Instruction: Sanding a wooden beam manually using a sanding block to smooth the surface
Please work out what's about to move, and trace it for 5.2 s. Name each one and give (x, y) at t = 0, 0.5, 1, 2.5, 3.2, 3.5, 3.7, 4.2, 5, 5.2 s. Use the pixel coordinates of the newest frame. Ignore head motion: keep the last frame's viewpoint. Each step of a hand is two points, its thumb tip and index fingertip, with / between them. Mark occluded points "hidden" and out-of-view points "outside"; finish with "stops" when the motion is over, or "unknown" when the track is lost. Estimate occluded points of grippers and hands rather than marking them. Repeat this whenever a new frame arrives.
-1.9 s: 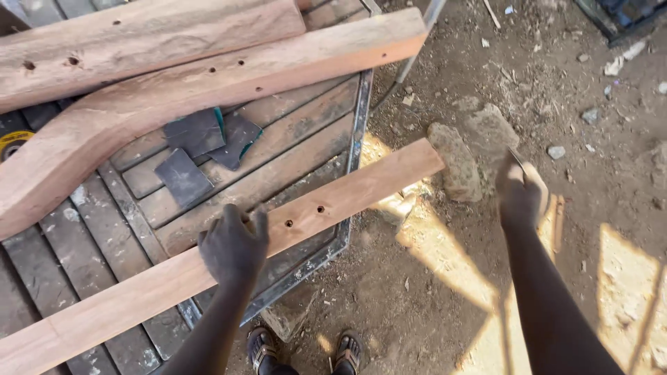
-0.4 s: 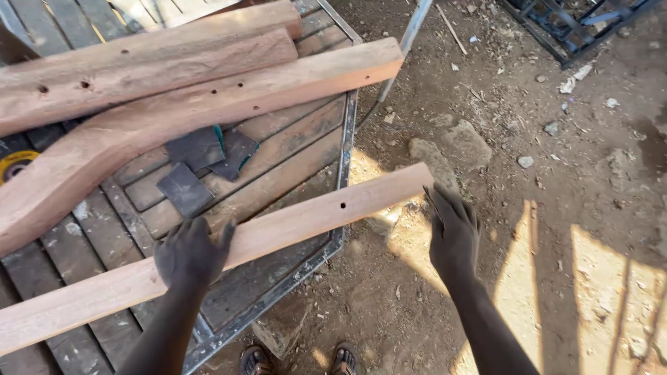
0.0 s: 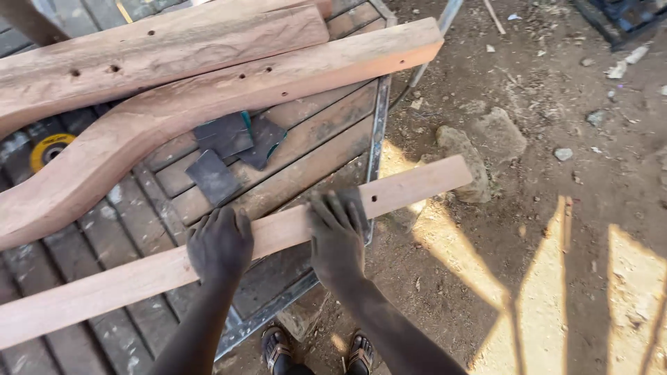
long straight wooden beam with drilled holes: (172, 270) (178, 269) (181, 267) (211, 254) (270, 232) (279, 230) (282, 225) (282, 227) (275, 235) (272, 230)
dark folded sandpaper pad: (346, 211) (384, 186) (362, 206) (437, 148) (444, 155) (445, 154) (391, 169) (425, 162) (377, 182) (420, 170)
left hand: (244, 211)/(235, 229) (240, 215)/(232, 226) (243, 218)/(233, 230) (278, 197)/(268, 204) (312, 203)/(289, 229) (308, 207)/(283, 225) (312, 203)/(290, 221) (309, 205)/(288, 223) (309, 216)/(287, 228) (306, 216)/(284, 233)
right hand: (323, 222)/(314, 205) (366, 200)/(359, 187) (346, 224)/(342, 206) (434, 148)/(424, 131) (433, 162)/(411, 144) (431, 161)/(406, 138) (393, 173)/(375, 162) (416, 165)/(400, 155) (376, 189)/(352, 167) (413, 183)/(386, 156)

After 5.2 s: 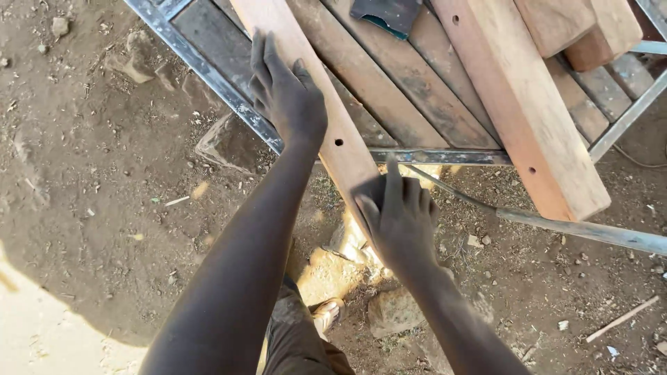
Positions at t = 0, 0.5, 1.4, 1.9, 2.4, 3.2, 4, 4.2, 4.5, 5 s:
long straight wooden beam with drilled holes: (263, 12) outside outside outside outside outside outside outside outside outside
dark folded sandpaper pad: (377, 200) (380, 207) (335, 129) (359, 169) (363, 163) (355, 195) (312, 100) outside outside outside
left hand: (292, 63)/(263, 34) (269, 17)/(220, 9) outside outside outside outside outside outside outside outside
right hand: (358, 192)/(388, 153) (363, 201)/(397, 164) (323, 136)/(346, 85) (343, 161)/(370, 129) (342, 147)/(370, 118) (340, 190)/(373, 157) (296, 97)/(331, 68) outside outside outside

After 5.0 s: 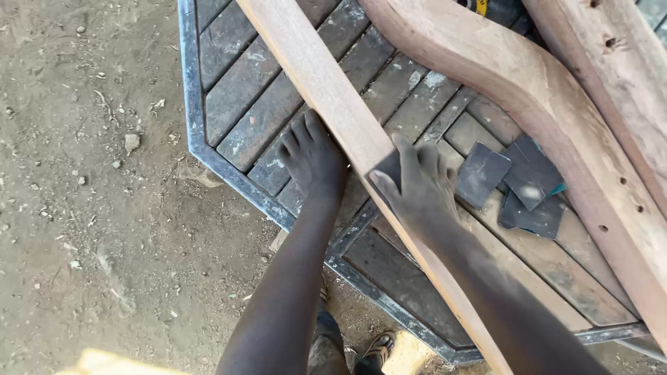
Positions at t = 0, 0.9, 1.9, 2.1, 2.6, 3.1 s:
long straight wooden beam with drilled holes: (372, 153) (384, 170) (388, 175) (379, 168) (389, 182) (398, 189)
dark folded sandpaper pad: (394, 174) (413, 211) (442, 231) (424, 211) (435, 215) (340, 67)
right hand: (375, 178)/(401, 140) (393, 208)/(424, 179) (421, 218)/(454, 194) (411, 192)/(424, 198) (414, 200)/(429, 184) (324, 55)/(351, 47)

